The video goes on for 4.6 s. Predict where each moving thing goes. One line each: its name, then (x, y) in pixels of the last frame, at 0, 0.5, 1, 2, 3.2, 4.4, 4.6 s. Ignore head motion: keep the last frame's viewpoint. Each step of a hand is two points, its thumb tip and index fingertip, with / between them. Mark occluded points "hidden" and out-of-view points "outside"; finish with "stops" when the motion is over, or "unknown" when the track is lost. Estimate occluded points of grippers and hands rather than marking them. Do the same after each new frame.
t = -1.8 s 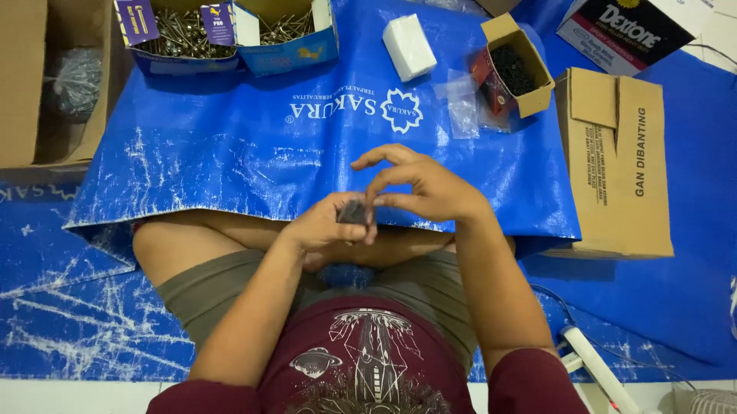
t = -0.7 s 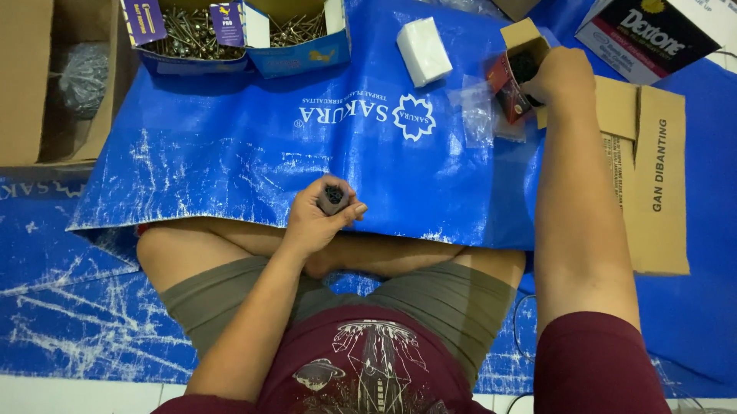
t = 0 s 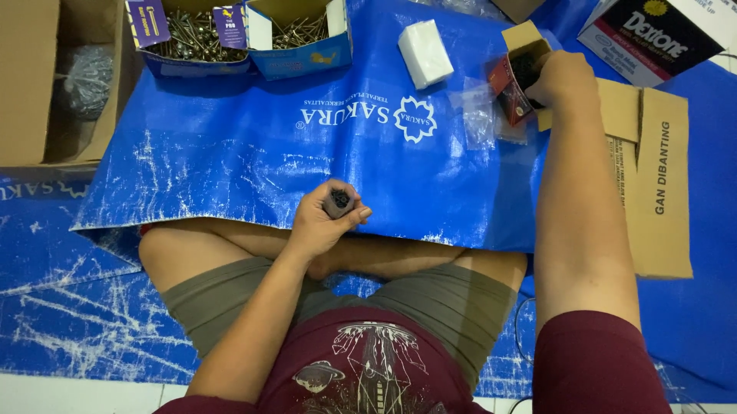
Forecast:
handful of black screws: hidden hidden hidden hidden hidden (565, 63) (542, 64)
right hand: (536, 98)/(537, 68) (536, 98)/(535, 80) (536, 99)/(528, 76) (538, 97)/(532, 77) (543, 90)/(543, 78) (572, 62)/(570, 58) (549, 58)/(552, 57)

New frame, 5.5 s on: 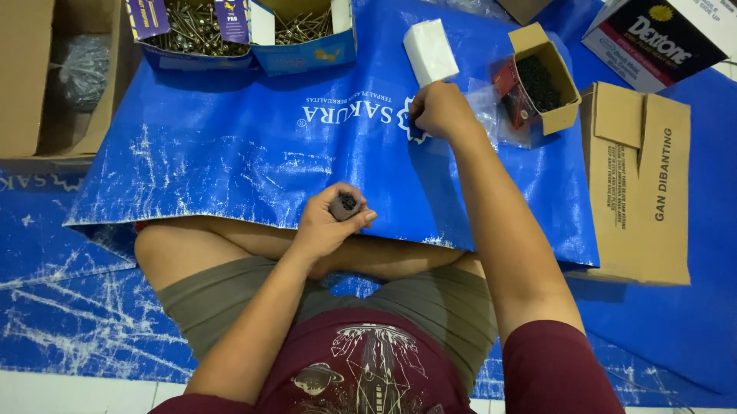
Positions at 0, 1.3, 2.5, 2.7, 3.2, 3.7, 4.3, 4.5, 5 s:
small plastic bag of black screws: (344, 206) (346, 207) (351, 205) (366, 192) (420, 226) (440, 232) (476, 224) (473, 224) (463, 225)
left hand: (373, 215)/(361, 204) (373, 216)/(363, 204) (382, 212)/(370, 203) (401, 197)/(383, 192) (426, 244)/(424, 194) (442, 244)/(435, 235) (415, 137)/(424, 126) (418, 134)/(418, 126) (413, 124)/(412, 125)
right hand: (424, 122)/(412, 112) (401, 129)/(419, 102) (451, 122)/(451, 108) (404, 190)/(425, 158) (397, 230)/(423, 183) (406, 237)/(419, 208) (448, 212)/(472, 203) (443, 213)/(468, 204) (442, 220)/(458, 209)

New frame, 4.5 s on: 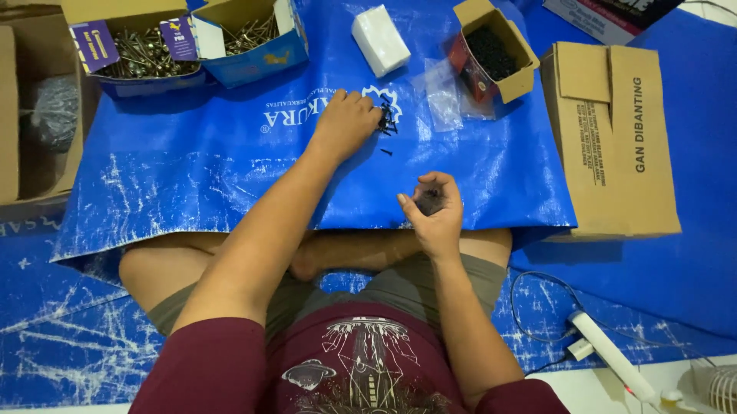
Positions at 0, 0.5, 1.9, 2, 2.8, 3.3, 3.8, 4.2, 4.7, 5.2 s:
small plastic bag of black screws: (430, 201) (422, 203) (415, 208) (415, 208) (407, 209) (401, 213) (399, 217) (398, 218) (404, 214) (408, 214)
left hand: (374, 121)/(372, 113) (365, 112)/(364, 113) (359, 112)/(358, 111) (357, 111)/(358, 110) (405, 193)/(401, 182) (398, 196)/(397, 193) (408, 202)/(412, 193) (405, 206)/(420, 198) (402, 217)/(393, 211) (418, 212)/(403, 204)
right hand: (400, 195)/(421, 182) (402, 203)/(413, 188) (394, 201)/(402, 201) (394, 200)/(402, 201) (380, 207)/(392, 202) (378, 208)/(383, 201) (373, 214)/(380, 211) (376, 218)/(384, 207) (371, 215)/(383, 197) (383, 214)/(388, 202)

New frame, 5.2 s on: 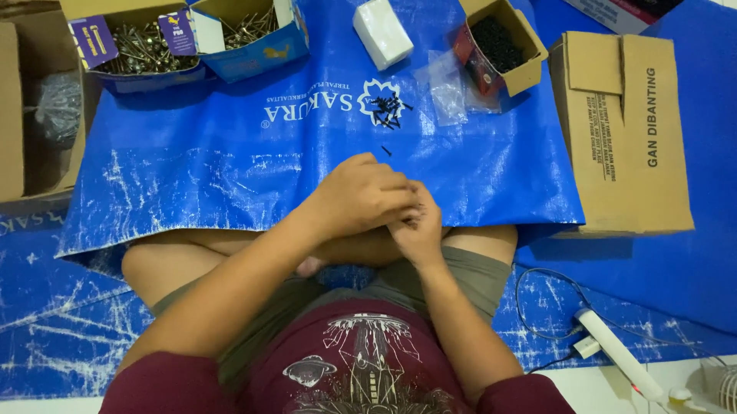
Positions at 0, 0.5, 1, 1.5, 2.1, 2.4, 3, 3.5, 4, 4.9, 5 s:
small plastic bag of black screws: (412, 209) (416, 209) (417, 204) (417, 204) (418, 204) (416, 207) (412, 201) (379, 213) (348, 208) (324, 211) (327, 212)
left hand: (422, 207)/(407, 199) (379, 129)/(393, 102) (372, 117)/(376, 106) (371, 107)/(374, 101) (409, 191)/(417, 188) (408, 196)/(411, 193) (423, 210)/(424, 188) (379, 220)/(370, 218) (370, 220)/(364, 200) (354, 210)/(344, 202) (354, 212)/(344, 201)
right hand: (388, 209)/(393, 197) (388, 199)/(401, 197) (392, 195)/(404, 195) (391, 195)/(403, 194) (395, 192)/(404, 192) (395, 196)/(403, 195) (397, 215)/(402, 194) (360, 228)/(382, 184) (354, 225)/(381, 170) (382, 116)/(368, 96) (384, 113)/(372, 99)

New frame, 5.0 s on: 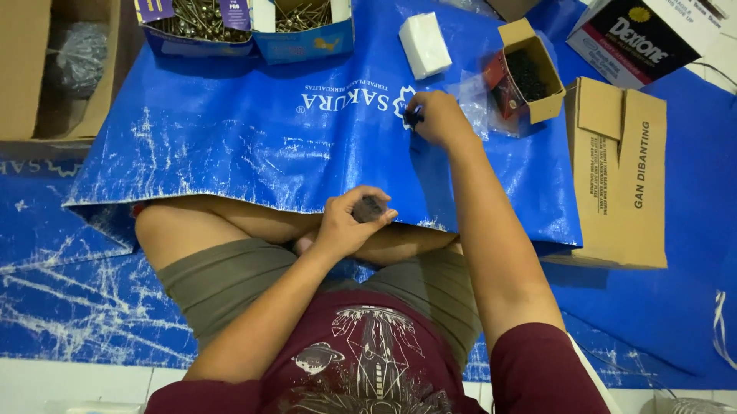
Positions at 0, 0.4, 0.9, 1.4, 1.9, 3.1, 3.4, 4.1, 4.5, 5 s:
small plastic bag of black screws: (368, 209) (365, 207) (367, 204) (363, 196) (362, 197) (357, 197) (364, 199) (363, 206) (359, 201) (358, 198)
left hand: (394, 214)/(388, 202) (396, 211)/(384, 204) (393, 208)/(383, 191) (387, 198)/(374, 185) (387, 196)/(377, 186) (379, 201)/(374, 183) (389, 222)/(385, 186) (392, 219)/(380, 207) (393, 212)/(379, 192) (390, 208)/(376, 190)
right hand: (420, 126)/(410, 111) (418, 125)/(412, 116) (421, 111)/(419, 102) (381, 174)/(388, 161) (371, 178)/(374, 171) (365, 196)/(365, 179) (375, 204)/(372, 205) (427, 147)/(435, 108) (410, 150)/(407, 113) (421, 134)/(409, 129)

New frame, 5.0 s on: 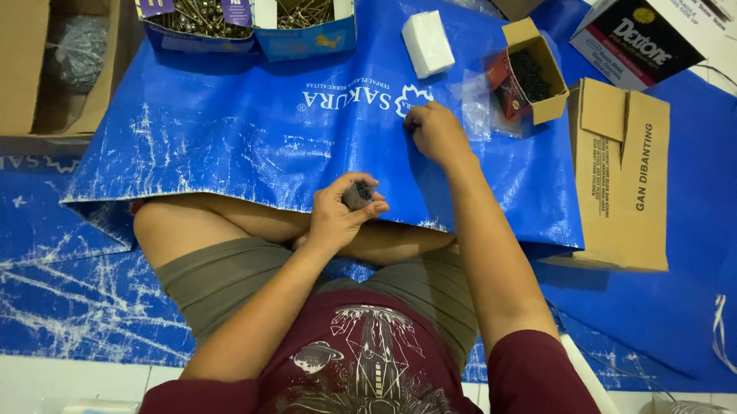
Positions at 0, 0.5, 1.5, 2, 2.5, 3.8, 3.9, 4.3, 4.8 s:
small plastic bag of black screws: (358, 194) (356, 189) (360, 194) (359, 193) (359, 195) (350, 182) (351, 181) (354, 181) (347, 178)
left hand: (390, 204)/(376, 186) (386, 193)/(375, 179) (388, 196)/(374, 180) (388, 197)/(372, 179) (386, 198)/(374, 181) (376, 196)/(362, 177) (375, 197)/(361, 178) (378, 195)/(370, 178) (375, 191)/(363, 175)
right hand: (421, 131)/(409, 126) (420, 127)/(410, 122) (394, 175)/(382, 161) (385, 180)/(376, 167) (378, 179)/(369, 158) (360, 181)/(354, 144) (354, 204)/(348, 144) (368, 187)/(357, 149) (365, 194)/(363, 174)

